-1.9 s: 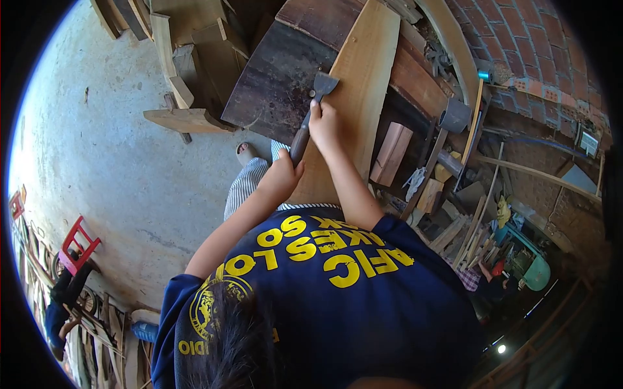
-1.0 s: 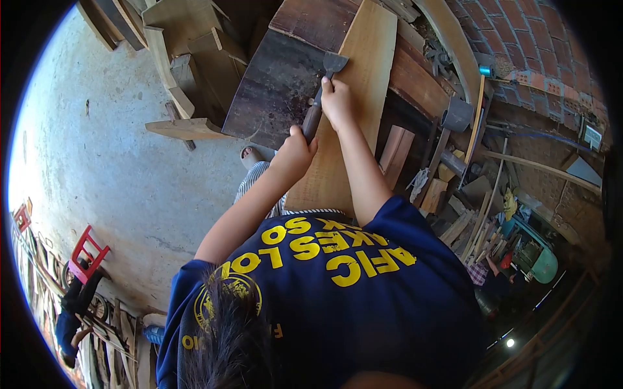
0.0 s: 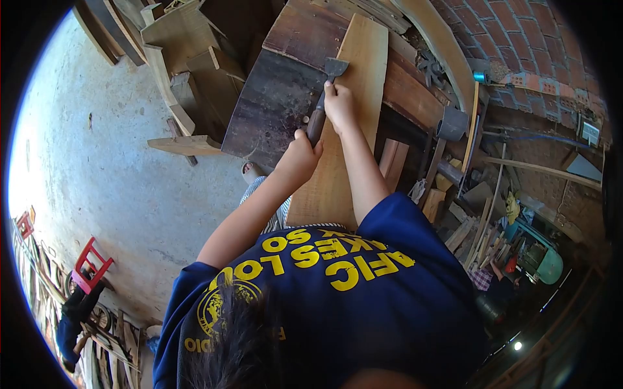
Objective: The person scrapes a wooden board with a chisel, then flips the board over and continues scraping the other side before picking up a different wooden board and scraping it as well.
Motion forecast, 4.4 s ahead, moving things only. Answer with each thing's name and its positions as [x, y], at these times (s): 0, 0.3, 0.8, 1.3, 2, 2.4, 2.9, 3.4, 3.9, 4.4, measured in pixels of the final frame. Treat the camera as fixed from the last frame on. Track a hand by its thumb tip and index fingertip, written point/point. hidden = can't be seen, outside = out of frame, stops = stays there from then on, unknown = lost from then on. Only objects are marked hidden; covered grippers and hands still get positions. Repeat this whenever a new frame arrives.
wide-blade chisel with dark wooden handle: [323, 100] [326, 86] [334, 76] [334, 73] [336, 69] [338, 61] [340, 60] [341, 49] [336, 68] [339, 62]
left hand: [322, 137]/[302, 139] [326, 124]/[306, 127] [335, 113]/[315, 116] [334, 112]/[315, 114] [335, 106]/[316, 106] [336, 97]/[317, 98] [339, 93]/[321, 96] [341, 86]/[322, 87] [334, 109]/[314, 111] [339, 101]/[319, 103]
right hand: [327, 79]/[328, 94] [332, 68]/[333, 84] [338, 57]/[339, 73] [338, 57]/[337, 72] [340, 51]/[340, 64] [341, 43]/[342, 59] [343, 40]/[343, 53] [343, 35]/[343, 47] [340, 53]/[339, 67] [342, 47]/[340, 61]

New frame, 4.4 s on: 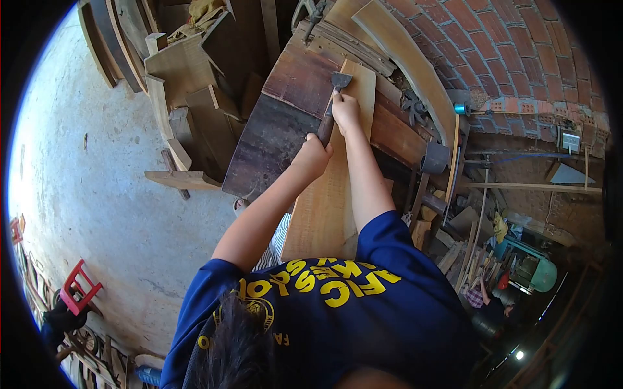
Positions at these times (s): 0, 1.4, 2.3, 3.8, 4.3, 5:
wide-blade chisel with dark wooden handle: [331, 108] [321, 141] [325, 136] [327, 135] [330, 127] [328, 126]
left hand: [332, 146]/[313, 147] [321, 178]/[303, 177] [325, 173]/[306, 174] [327, 173]/[307, 172] [330, 164]/[311, 164] [328, 165]/[311, 165]
right hand: [334, 93]/[332, 106] [325, 120]/[327, 136] [329, 116]/[328, 130] [331, 114]/[330, 130] [334, 107]/[331, 121] [332, 108]/[329, 122]

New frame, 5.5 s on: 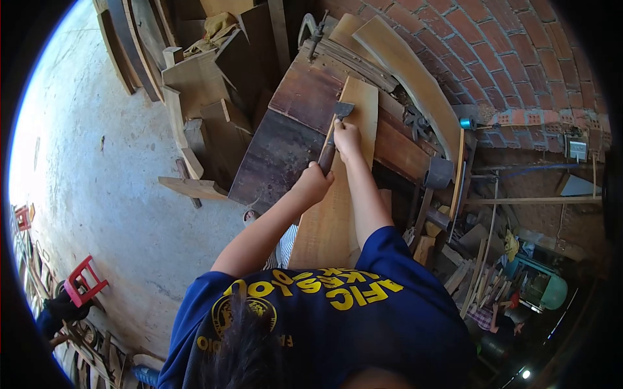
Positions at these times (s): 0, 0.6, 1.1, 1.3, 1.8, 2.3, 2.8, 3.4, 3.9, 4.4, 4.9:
wide-blade chisel with dark wooden handle: [332, 136] [329, 142] [331, 135] [337, 111] [335, 129] [321, 161] [298, 219] [284, 240] [279, 253] [283, 252] [285, 250]
left hand: [330, 174]/[314, 174] [327, 177]/[311, 176] [331, 165]/[317, 170] [337, 142]/[318, 144] [334, 162]/[317, 165] [317, 200]/[305, 199] [290, 264]/[284, 255] [273, 279]/[268, 270] [271, 289]/[264, 281] [279, 284]/[271, 274] [278, 280]/[271, 271]
right hand: [337, 120]/[334, 134] [334, 123]/[333, 136] [335, 114]/[335, 125] [340, 96]/[340, 107] [339, 111]/[337, 125] [324, 142]/[327, 156] [300, 208]/[304, 221] [278, 241]/[279, 246] [273, 254]/[274, 258] [277, 254]/[282, 259] [279, 252]/[280, 256]

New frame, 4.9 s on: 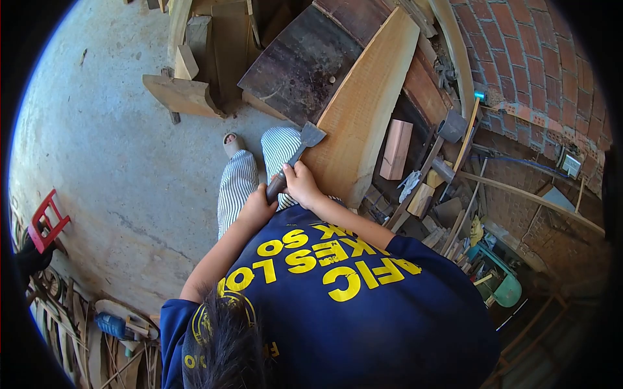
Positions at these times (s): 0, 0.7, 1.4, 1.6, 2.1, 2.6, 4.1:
wide-blade chisel with dark wooden handle: [290, 163] [315, 139] [316, 133] [317, 129] [323, 127] [330, 117] [328, 106]
left hand: [275, 201]/[267, 190] [305, 175]/[287, 173] [304, 167]/[287, 169] [307, 161]/[289, 164] [315, 160]/[297, 166] [322, 146]/[303, 156] [321, 131]/[301, 139]
right hand: [284, 164]/[282, 170] [308, 141]/[309, 151] [311, 132]/[310, 145] [315, 126]/[312, 139] [322, 123]/[318, 135] [330, 111]/[324, 126] [327, 100]/[323, 113]

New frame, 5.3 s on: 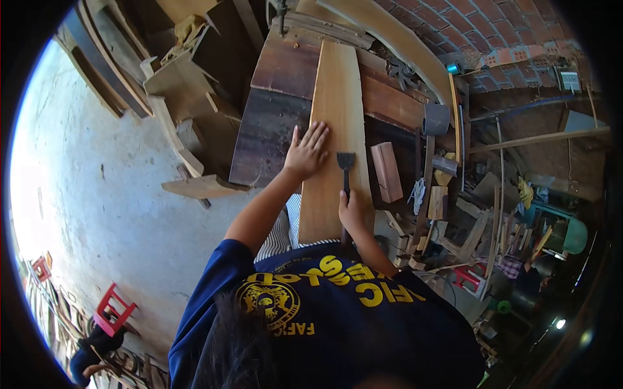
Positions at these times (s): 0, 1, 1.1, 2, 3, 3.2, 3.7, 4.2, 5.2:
left hand: [326, 153]/[325, 129] [321, 76]/[311, 70] [316, 82]/[307, 78] [310, 81]/[302, 77] [324, 90]/[306, 84] [323, 93]/[306, 83] [328, 124]/[327, 105] [315, 196]/[317, 171] [335, 112]/[323, 88]

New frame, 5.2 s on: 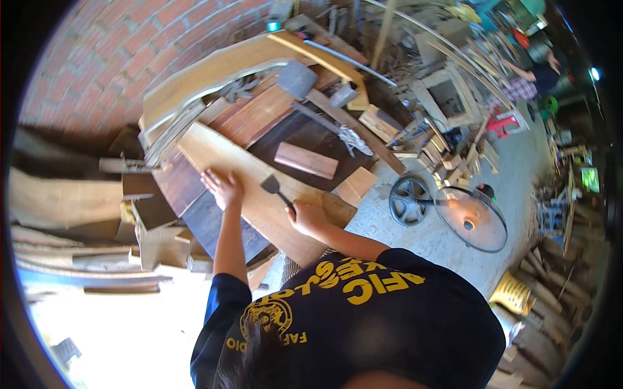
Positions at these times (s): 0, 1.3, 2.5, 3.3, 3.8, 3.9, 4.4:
wide-blade chisel with dark wooden handle: [289, 204] [271, 215] [279, 225] [247, 208] [232, 193] [240, 203] [214, 176]
left hand: [230, 173]/[207, 171] [259, 241]/[257, 223] [258, 244]/[257, 224] [254, 239]/[245, 220] [253, 239]/[246, 221] [252, 239]/[250, 222] [252, 240]/[251, 222]
right hand: [288, 208]/[297, 210] [278, 225]/[264, 207] [285, 236]/[274, 216] [256, 223]/[248, 205] [238, 207]/[232, 190] [248, 217]/[241, 200] [220, 186]/[214, 172]

